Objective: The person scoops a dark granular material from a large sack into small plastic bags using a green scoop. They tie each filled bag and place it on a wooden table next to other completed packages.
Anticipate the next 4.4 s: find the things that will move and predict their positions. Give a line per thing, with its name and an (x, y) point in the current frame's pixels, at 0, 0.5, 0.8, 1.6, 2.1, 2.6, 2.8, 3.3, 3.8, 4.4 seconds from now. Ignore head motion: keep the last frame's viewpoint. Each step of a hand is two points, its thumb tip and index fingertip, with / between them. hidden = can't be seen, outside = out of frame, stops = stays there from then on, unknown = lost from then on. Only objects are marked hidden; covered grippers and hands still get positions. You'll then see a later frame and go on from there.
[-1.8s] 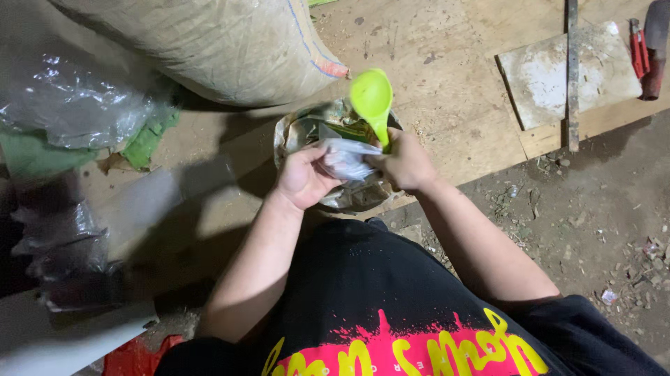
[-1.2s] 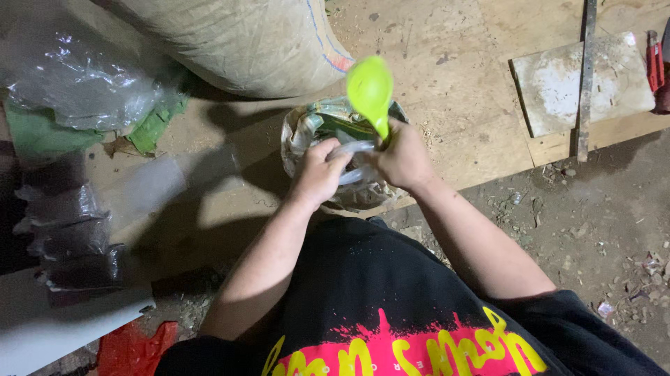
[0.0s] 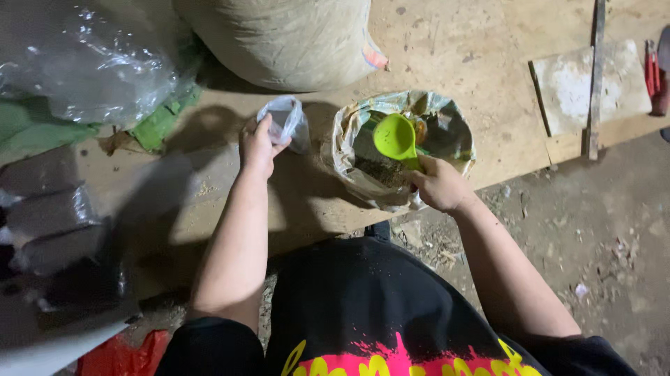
lime green plastic scoop: (398, 141) (411, 147) (419, 138) (410, 164) (420, 159) (430, 154) (433, 171) hidden hidden hidden
small clear plastic bag: (285, 122) (290, 108) (295, 101) stops
white and green woven sack with rolled rim: (402, 149) (402, 149) (402, 149) (444, 150) (486, 108) (498, 114) (494, 117) (496, 115) (478, 101) (466, 79)
left hand: (268, 116)/(270, 115) (282, 85)/(272, 89) (265, 95)/(239, 87) (388, 173)/(388, 158) (419, 151)/(393, 118) (420, 140)/(411, 112) (419, 135)/(408, 117) (435, 148)/(426, 125) (422, 150)/(409, 112) (392, 107)/(386, 68)
right hand: (407, 173)/(407, 167) (405, 179)/(411, 181) (421, 170)/(421, 174) (441, 186)/(431, 166) (470, 149)/(467, 145) (460, 163)/(456, 167) (461, 173)/(455, 174) (421, 138)/(418, 114) (409, 123)/(404, 102) (403, 98)/(402, 79)

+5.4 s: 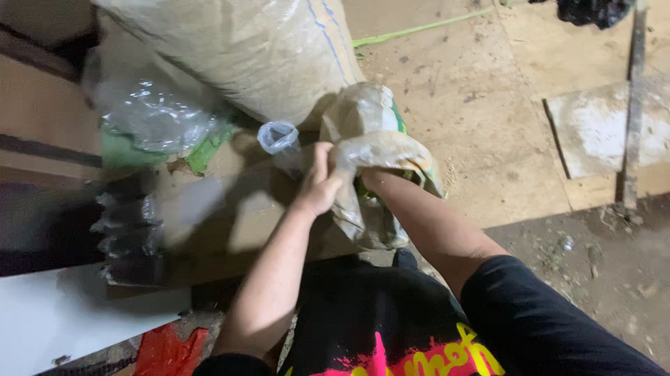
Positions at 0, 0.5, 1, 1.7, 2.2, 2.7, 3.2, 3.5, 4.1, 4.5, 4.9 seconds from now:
lime green plastic scoop: hidden hidden hidden hidden hidden (353, 168) (351, 166) (367, 167) (364, 177) (356, 178) (357, 171)
white and green woven sack with rolled rim: (377, 162) (365, 165) (375, 169) (368, 190) (370, 189) (355, 173) (342, 167) (358, 179) (333, 188) (341, 191) (341, 191)
left hand: (344, 171)/(335, 145) (311, 179)/(307, 161) (333, 186)/(324, 160) (339, 208)/(330, 172) (338, 200)/(330, 166) (319, 171)/(303, 140) (313, 164)/(311, 148) (322, 173)/(324, 166) (309, 187)/(305, 190) (254, 158)/(245, 166) (255, 139)/(242, 144)
right hand: (347, 161)/(349, 150) (369, 158)/(373, 147) (352, 136)/(356, 125) (351, 184)/(354, 178) (357, 181)/(360, 176) (359, 175)/(362, 174) (363, 180)/(369, 180) (381, 181)/(393, 179) (383, 191)/(385, 184) (374, 192)/(378, 185) (374, 188)/(378, 181)

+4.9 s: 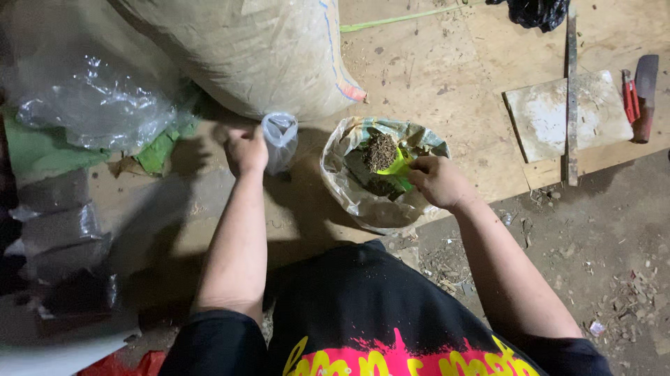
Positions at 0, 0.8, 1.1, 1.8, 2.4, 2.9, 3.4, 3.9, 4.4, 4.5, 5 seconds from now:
lime green plastic scoop: (387, 158) (400, 147) (448, 136) (430, 170) (402, 163) (408, 163) (421, 156) (392, 147) (397, 142) (394, 148) (384, 146)
small clear plastic bag: (278, 141) (296, 123) (361, 130) (392, 166) (385, 170) (386, 167) (383, 167) (383, 177) (398, 189) (398, 193) (383, 192)
left hand: (261, 126)/(244, 132) (276, 103)/(277, 104) (340, 107)/(342, 106) (390, 147)/(391, 151) (383, 155)/(382, 159) (371, 148)/(367, 148) (370, 153)/(370, 147) (369, 164)/(366, 159) (375, 172)/(364, 174) (373, 169)/(365, 173) (360, 173)/(362, 171)
right hand: (408, 174)/(408, 167) (428, 161)/(422, 159) (482, 153)/(473, 148) (456, 174)/(448, 173) (424, 166)/(428, 174) (427, 172)/(432, 169) (447, 175)/(446, 161) (400, 181)/(404, 169) (412, 173)/(420, 168) (410, 181)/(417, 175) (402, 194)/(399, 170)

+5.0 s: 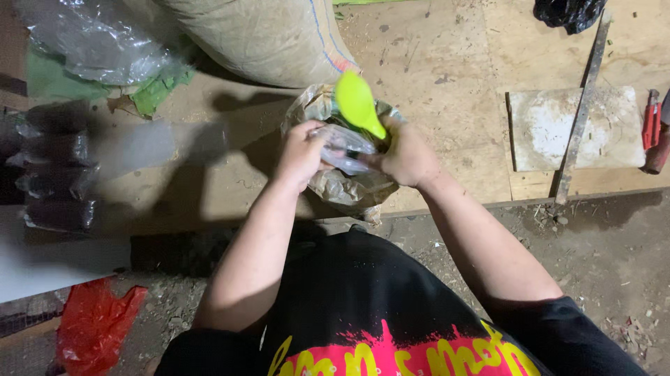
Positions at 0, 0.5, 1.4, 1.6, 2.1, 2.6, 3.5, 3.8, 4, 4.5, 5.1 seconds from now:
lime green plastic scoop: (359, 106) (413, 91) (361, 73) (375, 68) (377, 110) (391, 114) (362, 140) hidden hidden hidden hidden
small clear plastic bag: (345, 149) (344, 134) (293, 106) (235, 75) (237, 80) (242, 74) (260, 70) stops
white and green woven sack with rolled rim: (343, 153) (343, 153) (343, 153) (343, 153) (343, 153) (343, 153) (377, 118) (381, 89) (392, 82) (417, 90) (414, 105)
left hand: (332, 131)/(336, 130) (328, 126)/(339, 122) (314, 94)/(312, 101) (258, 69)/(262, 65) (245, 68)/(247, 65) (254, 64)/(237, 57) (340, 148)/(335, 137) (328, 141)/(319, 123) (318, 135)/(295, 101) (344, 134)/(329, 101) (349, 146)/(340, 117)
right hand: (368, 158)/(370, 134) (379, 122)/(390, 124) (342, 130)/(353, 107) (350, 108)/(359, 110) (377, 133)/(373, 148) (394, 151)/(384, 155) (398, 150)/(393, 152) (415, 132)/(416, 125) (430, 136)/(436, 116) (384, 125)/(389, 99) (379, 134)/(379, 111)

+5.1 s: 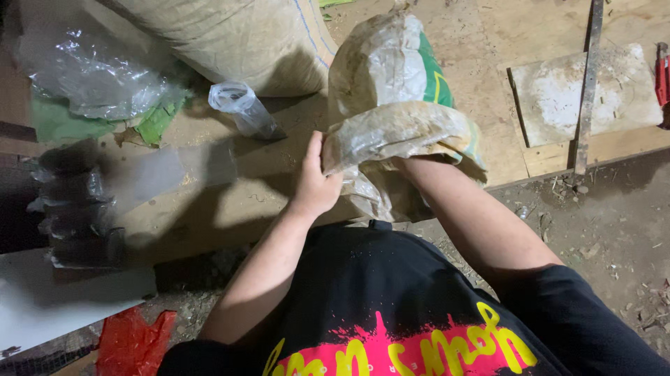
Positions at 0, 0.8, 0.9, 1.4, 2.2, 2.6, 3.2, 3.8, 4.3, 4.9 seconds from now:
lime green plastic scoop: hidden hidden hidden (363, 168) (379, 142) (385, 138) (385, 124) (381, 117) (377, 106) (373, 112)
small clear plastic bag: (243, 109) (243, 109) (243, 109) (243, 109) (243, 109) (243, 109) (243, 109) (243, 109) (243, 109) (255, 98)
white and green woven sack with rolled rim: (396, 120) (382, 138) (382, 139) (388, 140) (393, 129) (393, 130) (387, 136) (357, 143) (355, 154) (355, 154)
left hand: (342, 162)/(328, 133) (346, 165)/(343, 148) (345, 163)/(343, 147) (347, 163)/(336, 140) (332, 145)/(328, 126) (334, 141)/(327, 127) (339, 143)/(327, 136) (337, 135)/(321, 103) (279, 115)/(274, 111) (268, 101)/(272, 105)
right hand: (371, 141)/(368, 118) (356, 166)/(350, 146) (355, 170)/(349, 150) (369, 171)/(364, 155) (390, 149)/(391, 135) (392, 146)/(399, 132) (401, 149)/(404, 131) (404, 145)/(403, 125) (403, 135)/(399, 117) (398, 142)/(396, 125)

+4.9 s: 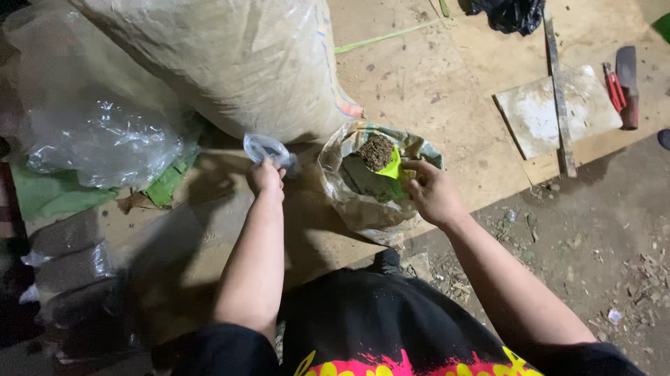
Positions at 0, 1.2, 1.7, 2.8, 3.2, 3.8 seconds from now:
lime green plastic scoop: (383, 158) (405, 162) (393, 131) (404, 92) (405, 92) (381, 108)
small clear plastic bag: (269, 155) (394, 174) (395, 166) (382, 162) (396, 170) (408, 181)
left hand: (271, 155)/(275, 159) (367, 146)/(369, 141) (363, 137)/(369, 141) (343, 144)/(341, 146) (343, 149)/(332, 155) (334, 164)/(327, 171)
right hand: (411, 183)/(405, 167) (434, 167)/(422, 159) (425, 153)/(429, 161) (404, 141)/(408, 140) (411, 142)/(419, 138) (396, 160)/(396, 149)

